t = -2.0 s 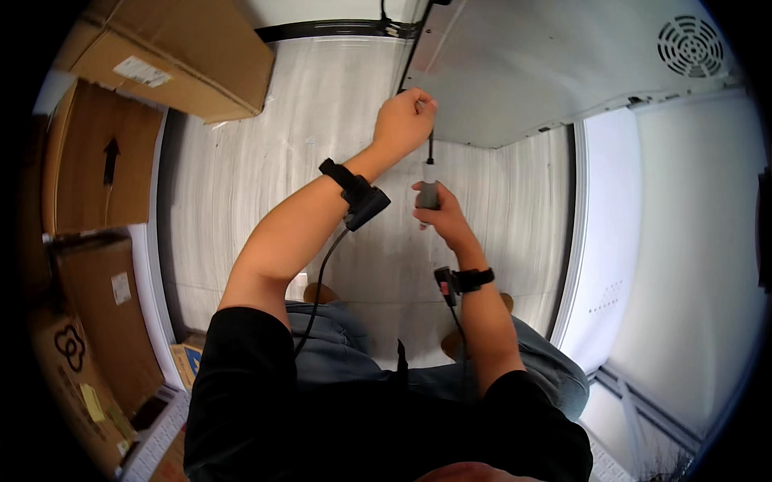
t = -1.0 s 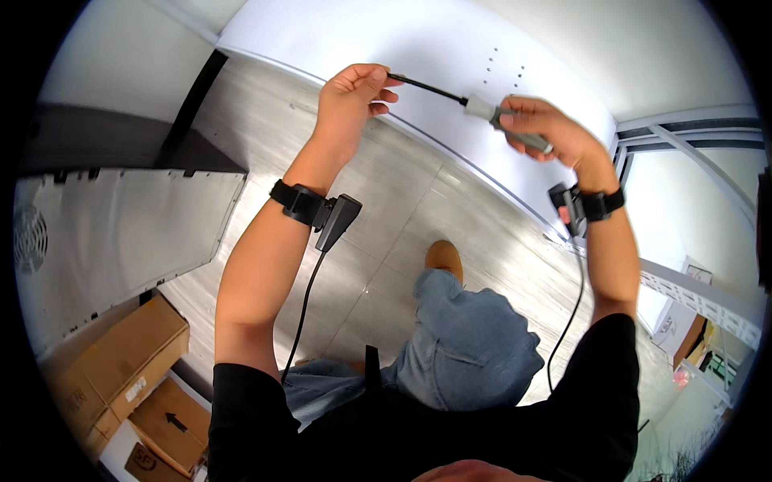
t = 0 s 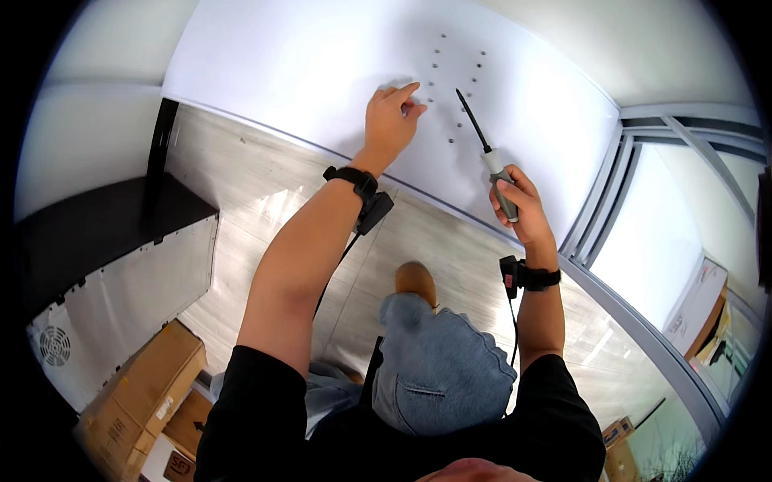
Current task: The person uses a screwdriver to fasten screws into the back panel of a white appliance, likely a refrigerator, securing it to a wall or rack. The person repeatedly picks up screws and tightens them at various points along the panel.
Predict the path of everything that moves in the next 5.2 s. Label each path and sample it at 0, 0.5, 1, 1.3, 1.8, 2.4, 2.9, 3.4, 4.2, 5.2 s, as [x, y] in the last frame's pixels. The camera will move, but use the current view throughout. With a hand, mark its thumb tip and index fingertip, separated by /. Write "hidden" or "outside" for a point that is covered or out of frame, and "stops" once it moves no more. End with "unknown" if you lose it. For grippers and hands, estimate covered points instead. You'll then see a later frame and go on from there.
gray-handled screwdriver: [492, 160] [268, 254] [181, 354] [220, 341] [222, 339] [221, 339] [224, 335] [235, 319] stops
left hand: [419, 105]/[418, 89] [206, 249]/[220, 229] [174, 326]/[176, 318] [196, 313]/[201, 306] [195, 312]/[195, 302] [194, 312]/[193, 303] [195, 309]/[196, 302] [203, 302]/[203, 299] stops
right hand: [499, 179]/[499, 184] [291, 269]/[308, 261] [185, 362]/[197, 354] [227, 352]/[239, 345] [230, 348]/[237, 344] [228, 345]/[235, 343] [233, 340]/[236, 343] [241, 338]/[251, 325] [251, 342]/[254, 327] [254, 348]/[252, 329]

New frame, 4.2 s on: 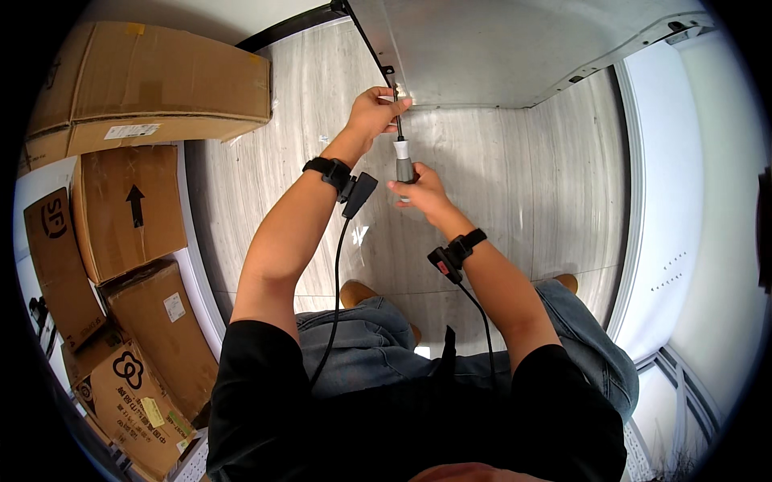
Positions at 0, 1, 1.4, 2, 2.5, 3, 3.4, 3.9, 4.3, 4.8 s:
gray-handled screwdriver: [402, 149] [401, 150] [404, 149] [397, 152] [395, 153] [397, 153] [444, 167] [660, 216] [693, 289] [643, 298]
small metal screw: [394, 86] [395, 86] [396, 87] [394, 89] [395, 89] [396, 87] hidden hidden hidden [650, 256]
left hand: [406, 101]/[396, 97] [403, 103]/[396, 95] [405, 100]/[396, 95] [400, 102]/[396, 96] [399, 101]/[398, 97] [398, 89]/[400, 96] [426, 103]/[428, 105] [613, 127]/[616, 132] [676, 221]/[672, 222] [647, 256]/[650, 254]
right hand: [389, 183]/[400, 175] [390, 191]/[396, 174] [399, 187]/[401, 166] [390, 193]/[396, 173] [392, 196]/[391, 175] [390, 200]/[401, 178] [449, 208]/[451, 196] [670, 241]/[660, 250] [695, 304]/[685, 313] [640, 311]/[634, 311]

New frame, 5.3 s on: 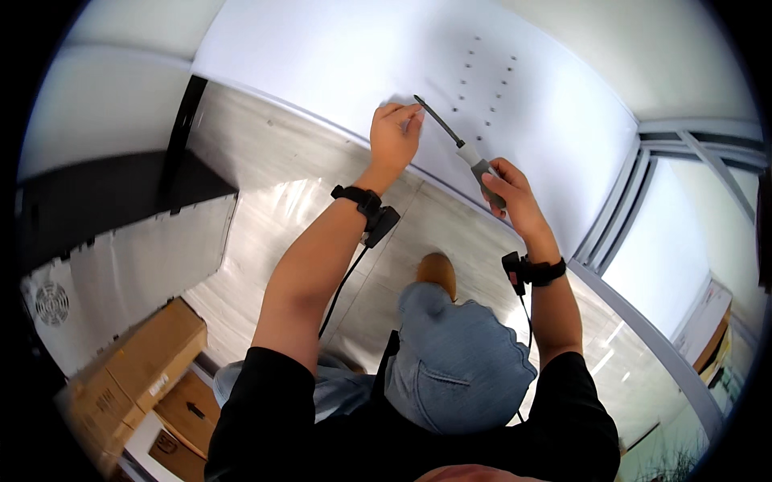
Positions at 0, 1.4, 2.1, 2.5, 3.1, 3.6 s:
gray-handled screwdriver: [468, 153] [251, 290] [249, 285] [253, 283] [261, 278] [260, 281]
left hand: [417, 115]/[417, 105] [234, 267]/[239, 261] stops
right hand: [484, 173]/[482, 179] [255, 298]/[264, 297] [255, 289]/[260, 293] [260, 288]/[263, 292] [269, 299]/[275, 287] [274, 299]/[272, 283]

